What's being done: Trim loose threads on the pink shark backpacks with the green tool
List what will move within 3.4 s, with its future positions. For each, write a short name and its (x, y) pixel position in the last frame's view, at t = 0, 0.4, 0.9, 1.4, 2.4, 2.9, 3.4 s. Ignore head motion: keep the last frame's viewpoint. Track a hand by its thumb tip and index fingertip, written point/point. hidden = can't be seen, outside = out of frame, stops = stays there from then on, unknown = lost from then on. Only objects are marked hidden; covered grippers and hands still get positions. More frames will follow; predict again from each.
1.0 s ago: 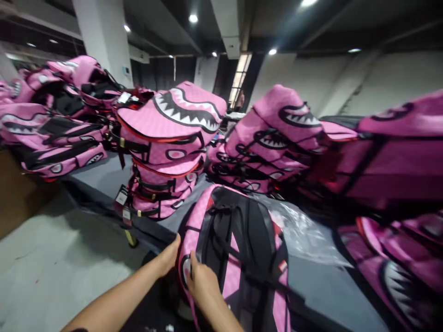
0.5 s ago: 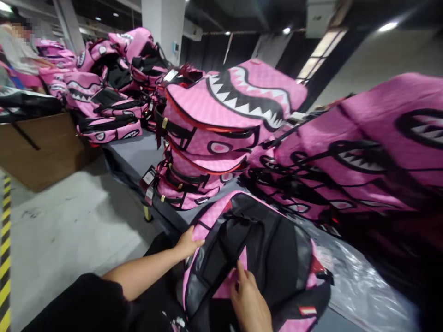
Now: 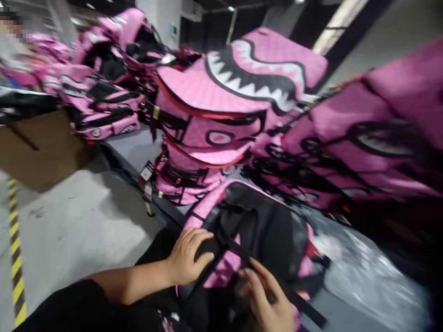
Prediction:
pink shark backpack: (249, 254) (254, 258) (243, 266) (244, 271) (246, 256) (246, 245) (244, 245)
green thread trimming tool: hidden (269, 304) outside (278, 320) outside (332, 313) (335, 310)
left hand: (212, 262)/(214, 241) (241, 294)/(241, 290) (252, 247)/(251, 243) (297, 290)/(296, 274) (298, 263)/(291, 243) (293, 277)/(287, 265) (292, 276)/(285, 263)

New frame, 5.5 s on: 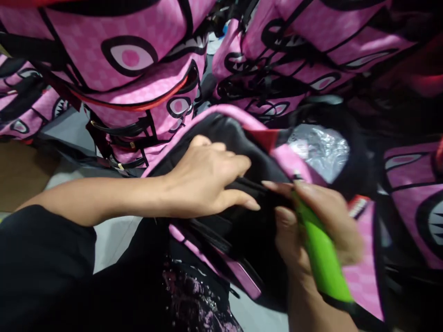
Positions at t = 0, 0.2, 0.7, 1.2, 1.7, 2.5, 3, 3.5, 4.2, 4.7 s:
pink shark backpack: (256, 212) (224, 221) (220, 209) (218, 214) (215, 213) (213, 212) (209, 209) (214, 207) (211, 204) (211, 202)
green thread trimming tool: hidden (246, 198) (223, 208) (225, 208) (231, 209) (240, 194) (238, 182) (232, 185) (227, 187) (223, 185)
left hand: (253, 198)/(231, 175) (212, 186)/(211, 177) (197, 172)/(193, 164) (200, 177)/(230, 150) (212, 177)/(235, 155) (214, 174)/(232, 152) (214, 175)/(236, 151) (216, 170)/(234, 151) stops

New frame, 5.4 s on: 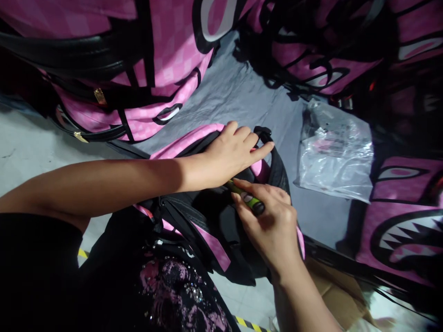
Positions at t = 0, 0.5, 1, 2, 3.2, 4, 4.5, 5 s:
pink shark backpack: (220, 207) (220, 207) (221, 208) (226, 211) (225, 214) (226, 216) (192, 204) (202, 191)
green thread trimming tool: (248, 198) (248, 200) (250, 199) (221, 183) (221, 185) (222, 186) (246, 191) (275, 162)
left hand: (240, 155)/(270, 143) (236, 159)/(270, 144) (232, 160)/(271, 143) (194, 164)/(250, 119) (196, 152)/(243, 124) (197, 153)/(241, 124) (198, 151)/(237, 122) (207, 142)/(235, 119)
right hand: (239, 196)/(237, 185) (240, 197)/(235, 187) (239, 196)/(235, 184) (219, 191)/(220, 179) (220, 190)/(215, 179) (218, 187)/(213, 175) (290, 200)/(285, 190) (355, 180)/(356, 180)

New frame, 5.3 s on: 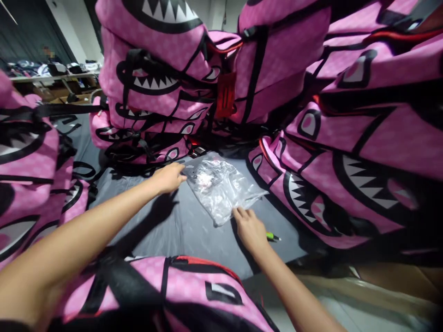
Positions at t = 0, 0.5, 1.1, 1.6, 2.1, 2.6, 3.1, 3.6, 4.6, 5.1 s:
pink shark backpack: (163, 300) (163, 300) (163, 300) (163, 300) (163, 300) (163, 300) (172, 324) (178, 328) (172, 307) (178, 316)
clear plastic bag of small parts: (221, 186) (222, 200) (173, 179) (158, 176) (155, 186) (135, 198) (135, 195) (126, 203) (130, 199) (133, 200)
left hand: (184, 177)/(185, 169) (200, 159)/(198, 162) (159, 147)/(159, 150) (171, 203)/(174, 185) (133, 197)/(138, 195) (99, 227)/(102, 207) outside outside outside outside
right hand: (243, 220)/(231, 212) (243, 239)/(231, 233) (210, 230)/(196, 220) (188, 208)/(179, 200) (163, 217)/(160, 206) (145, 219)/(139, 210) (145, 223)/(147, 222) (138, 228)/(143, 227) (118, 222)/(132, 224) (140, 218)/(144, 223)

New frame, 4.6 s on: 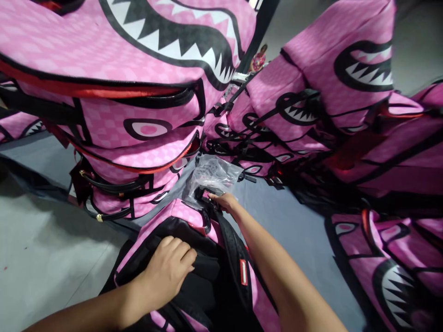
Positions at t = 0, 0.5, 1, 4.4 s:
pink shark backpack: (201, 272) (202, 277) (199, 283) hidden
left hand: (188, 261)/(195, 258) (190, 257)/(195, 252) (181, 259)/(194, 258) (202, 229)/(208, 219)
right hand: (207, 191)/(215, 198) (221, 198)/(224, 204) (212, 242)/(208, 243) unknown

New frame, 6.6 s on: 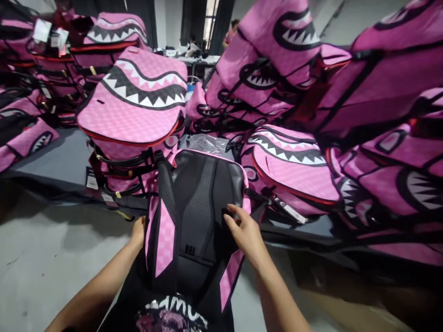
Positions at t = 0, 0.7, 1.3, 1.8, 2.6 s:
pink shark backpack: (199, 221) (201, 208) (192, 207) (193, 206) (192, 202)
green thread trimming tool: hidden (235, 243) (246, 235) (263, 225) (256, 218)
right hand: (227, 213)/(230, 207) (233, 231)/(224, 225) (240, 225)/(246, 222) (250, 212)/(248, 217) (242, 208)/(242, 213)

